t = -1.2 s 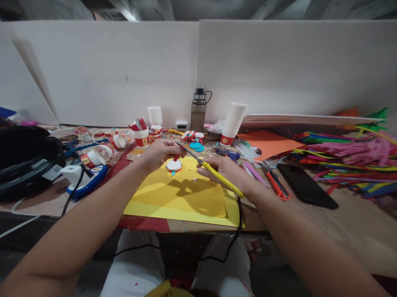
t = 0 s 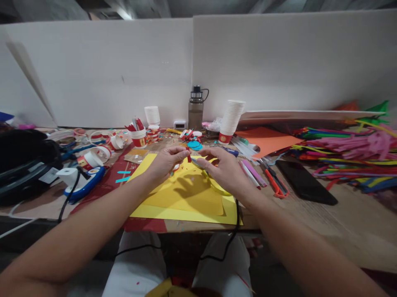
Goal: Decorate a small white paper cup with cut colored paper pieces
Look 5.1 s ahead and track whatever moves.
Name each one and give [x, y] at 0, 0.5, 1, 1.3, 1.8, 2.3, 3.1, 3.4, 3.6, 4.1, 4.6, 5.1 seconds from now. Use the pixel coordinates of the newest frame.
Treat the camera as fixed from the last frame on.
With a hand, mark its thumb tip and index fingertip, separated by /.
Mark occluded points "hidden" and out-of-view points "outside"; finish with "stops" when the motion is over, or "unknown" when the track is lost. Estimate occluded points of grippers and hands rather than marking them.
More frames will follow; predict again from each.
small white cut-down paper cup: [175, 167] [175, 167] [175, 167] [175, 167] [175, 167] [175, 167] [175, 167] [169, 162] [170, 163] [180, 149] [194, 151] [194, 150]
red paper strip: [189, 157] [192, 153] [191, 160] [190, 166] [188, 178] stops
left hand: [191, 152]/[188, 155] [195, 156]/[192, 157] [192, 161]/[194, 153] [184, 164]/[187, 162] [180, 155]/[181, 159] [180, 156]/[181, 157] [176, 151]/[176, 151] [172, 158]/[164, 164] [169, 163]/[164, 165] [178, 147]/[177, 151] [189, 152]/[189, 147] [191, 155]/[189, 151]
right hand: [199, 157]/[197, 154] [193, 160]/[192, 160] [194, 166]/[194, 170] [195, 172]/[194, 174] [194, 179]/[193, 180] [192, 166]/[192, 169] [196, 161]/[195, 166] [202, 157]/[202, 161] [204, 159]/[205, 164] [191, 158]/[190, 158] [196, 161]/[193, 156] [199, 159]/[194, 150]

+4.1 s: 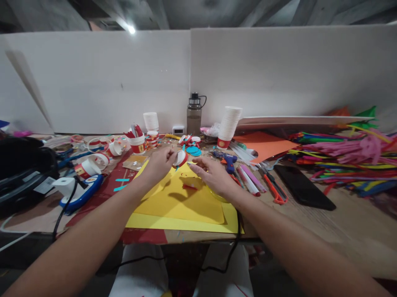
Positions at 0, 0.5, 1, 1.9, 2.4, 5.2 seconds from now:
small white cut-down paper cup: [180, 158] [194, 162] [194, 161] [178, 154] [175, 157] [173, 152]
blue hot glue gun: [227, 158] [227, 158] [227, 158] [227, 158] [224, 157] [215, 148]
left hand: [177, 153]/[176, 158] [189, 160]/[188, 153] [191, 162]/[188, 159] [180, 154]/[178, 148] [178, 157]/[182, 155] [170, 152]/[174, 152]
right hand: [190, 166]/[189, 164] [196, 168]/[192, 163] [199, 166]/[193, 157] [220, 150]/[218, 147] [223, 166]/[228, 159] [210, 160]/[208, 148]

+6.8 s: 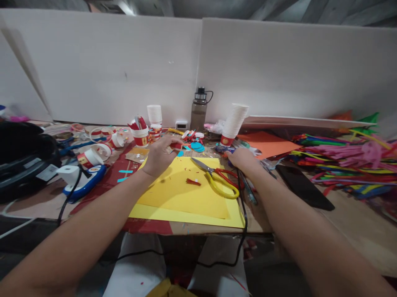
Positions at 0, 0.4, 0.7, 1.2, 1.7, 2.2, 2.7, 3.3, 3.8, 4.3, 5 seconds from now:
small white cut-down paper cup: [179, 146] [176, 143] [178, 147] [177, 147] [178, 148] [182, 152] [192, 157] [193, 157] [193, 156] [196, 160] [197, 162]
red paper strip: hidden hidden hidden [190, 181] [191, 178] [201, 157] [202, 156] [199, 157] [198, 157] [207, 152] [208, 153]
left hand: [176, 148]/[183, 144] [174, 146]/[178, 142] [176, 149]/[181, 145] [176, 149]/[181, 146] [178, 150]/[182, 147] [182, 151]/[185, 147] [188, 157]/[193, 157] [188, 158]/[195, 157] [189, 158]/[194, 155] [199, 164]/[192, 158] [199, 166]/[196, 159]

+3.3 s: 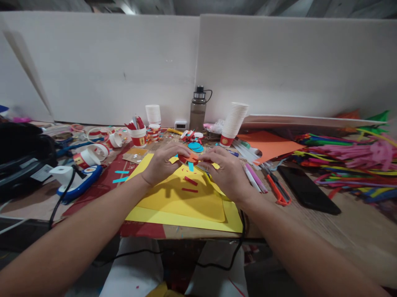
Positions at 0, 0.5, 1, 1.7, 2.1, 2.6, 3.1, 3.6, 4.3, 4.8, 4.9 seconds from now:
small white cut-down paper cup: [189, 158] [189, 156] [192, 161] [194, 162] [194, 163] [193, 164] [191, 162] [192, 164] [193, 163] stops
red paper strip: [195, 158] [195, 157] [203, 152] stops
left hand: [184, 158]/[191, 158] [185, 158]/[190, 155] [195, 164]/[189, 159] [195, 166]/[192, 159] [197, 166]/[195, 159] [196, 164]/[194, 156] [196, 163]/[191, 152] [196, 164]/[192, 153] [197, 164]/[194, 155] [197, 162]/[194, 157] [196, 161]/[194, 157]
right hand: [201, 161]/[197, 161] [197, 165]/[196, 154] [196, 161]/[201, 155] [197, 161]/[201, 160] [200, 161]/[205, 149] [199, 163]/[204, 150] [198, 164]/[204, 149] [204, 154]/[210, 146] [205, 154]/[211, 147] [202, 154]/[205, 148] [202, 154]/[206, 148]

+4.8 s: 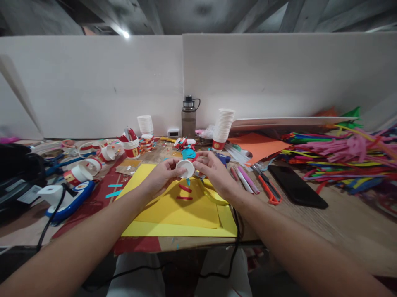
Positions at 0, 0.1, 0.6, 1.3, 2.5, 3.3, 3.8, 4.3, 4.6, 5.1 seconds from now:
small white cut-down paper cup: [185, 169] [185, 168] [185, 167] [184, 166] [170, 156] [179, 163] [179, 163] [168, 153] stops
blue hot glue gun: [222, 158] [222, 158] [222, 158] [222, 158] [222, 158] [217, 155] [226, 142] [206, 145] [202, 150] [201, 152]
red paper strip: [194, 159] [194, 159] [194, 159] [187, 169] hidden hidden hidden hidden hidden hidden
left hand: [188, 170]/[186, 165] [187, 169]/[186, 164] [187, 169]/[183, 164] [183, 169]/[182, 166] [172, 155]/[167, 153] [174, 164]/[178, 163] [173, 164]/[179, 165] [160, 157]/[165, 155] stops
right hand: [192, 161]/[196, 155] [192, 162]/[196, 154] [189, 167]/[192, 161] [194, 171]/[194, 148] [191, 173]/[191, 171] [219, 164]/[221, 158] [223, 151]/[224, 148] [204, 158]/[204, 147] [201, 163]/[201, 149] [200, 164]/[200, 149]

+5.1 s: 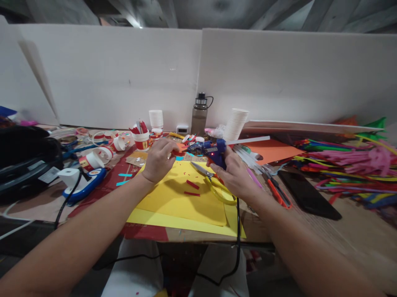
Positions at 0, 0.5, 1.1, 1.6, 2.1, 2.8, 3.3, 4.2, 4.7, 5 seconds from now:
blue hot glue gun: [215, 149] [215, 150] [214, 150] [214, 151] [218, 151] [232, 151] [230, 160] stops
right hand: [211, 162]/[212, 147] [211, 162]/[211, 148] [211, 163]/[211, 150] [212, 164]/[211, 152] [216, 163]/[215, 150] [230, 157]/[228, 159] [218, 160]/[219, 161] [196, 183]/[192, 185] [196, 177]/[194, 182] [196, 179]/[195, 182]

